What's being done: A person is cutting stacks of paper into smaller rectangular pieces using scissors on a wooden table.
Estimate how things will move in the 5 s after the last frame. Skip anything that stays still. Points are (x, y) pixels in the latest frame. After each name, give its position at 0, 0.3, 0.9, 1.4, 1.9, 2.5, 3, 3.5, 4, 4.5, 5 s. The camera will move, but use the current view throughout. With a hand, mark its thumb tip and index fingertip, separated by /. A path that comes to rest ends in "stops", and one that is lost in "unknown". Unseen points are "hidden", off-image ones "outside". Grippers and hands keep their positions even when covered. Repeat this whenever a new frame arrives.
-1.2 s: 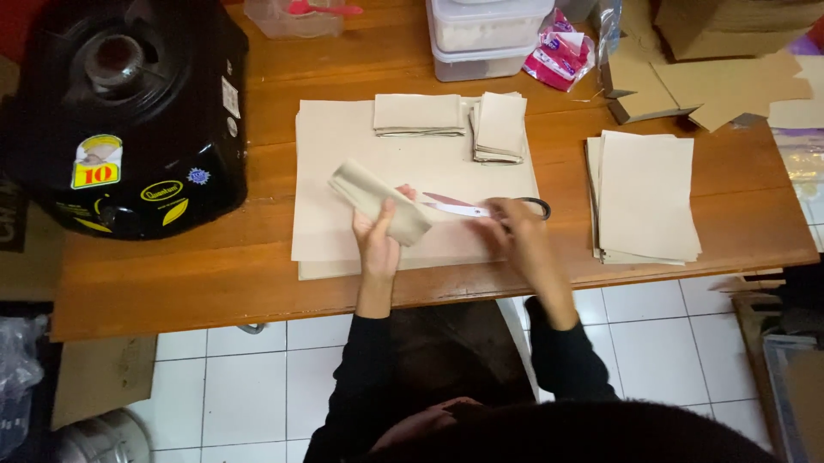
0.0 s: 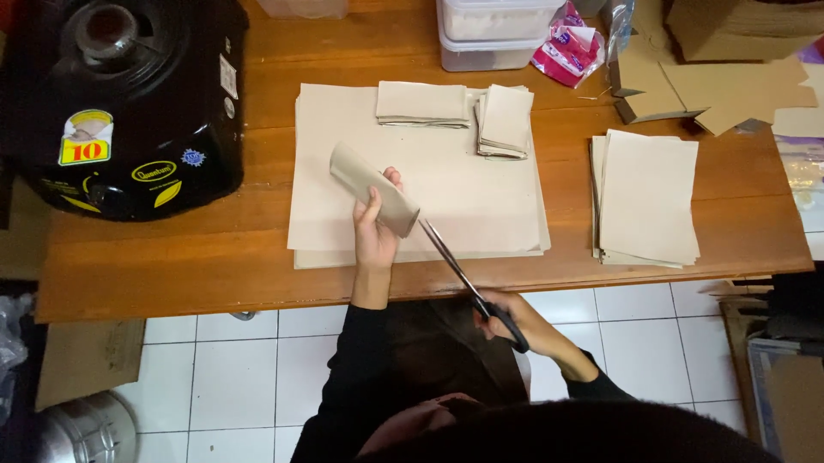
black-handled scissors: (469, 286) (463, 275) (453, 256) (452, 256) (451, 254) (445, 251) (440, 241) (445, 239) stops
folded bundle of beige paper: (375, 190) (378, 191) (395, 196) (393, 195) (398, 195) (395, 197) (399, 201) (405, 205) stops
left hand: (375, 183)/(380, 169) (381, 185)/(384, 172) (406, 197)/(400, 175) (403, 197)/(396, 174) (408, 195)/(408, 179) (407, 200)/(408, 185) (412, 205)/(414, 189) (393, 187)/(405, 176) (411, 192)/(417, 188) stops
right hand: (482, 321)/(473, 321) (472, 301)/(468, 314) (475, 281)/(453, 297) (460, 284)/(462, 302) (455, 282)/(464, 301) (444, 273)/(461, 296) (438, 262)/(456, 287) (438, 259)/(460, 280) (443, 249)/(457, 276) (433, 256)/(459, 280) (441, 263)/(464, 282)

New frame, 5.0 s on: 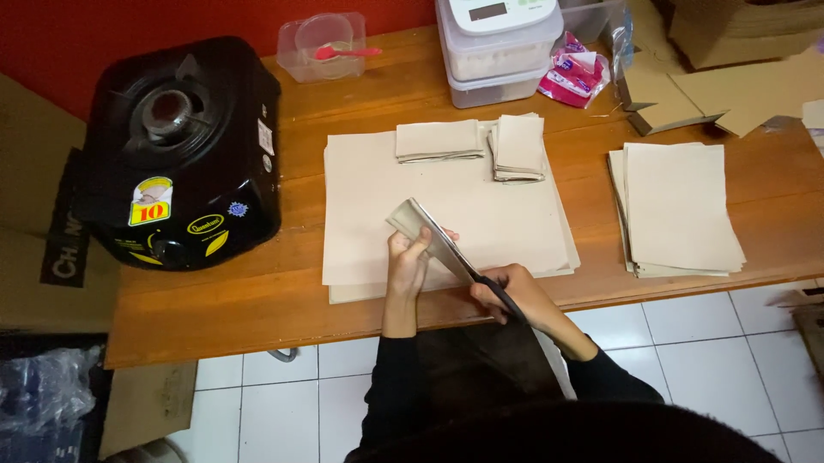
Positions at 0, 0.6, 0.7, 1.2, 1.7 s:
black-handled scissors: (469, 269) (454, 251) (453, 246) (454, 241) (514, 215)
left hand: (430, 225)/(435, 220) (437, 231)/(439, 225) (448, 228)/(451, 223) (450, 227)/(452, 224) (420, 223)/(418, 218)
right hand: (463, 290)/(489, 306) (444, 279)/(467, 297) (446, 265)/(466, 290) (436, 267)/(462, 288) (537, 256)/(552, 222)

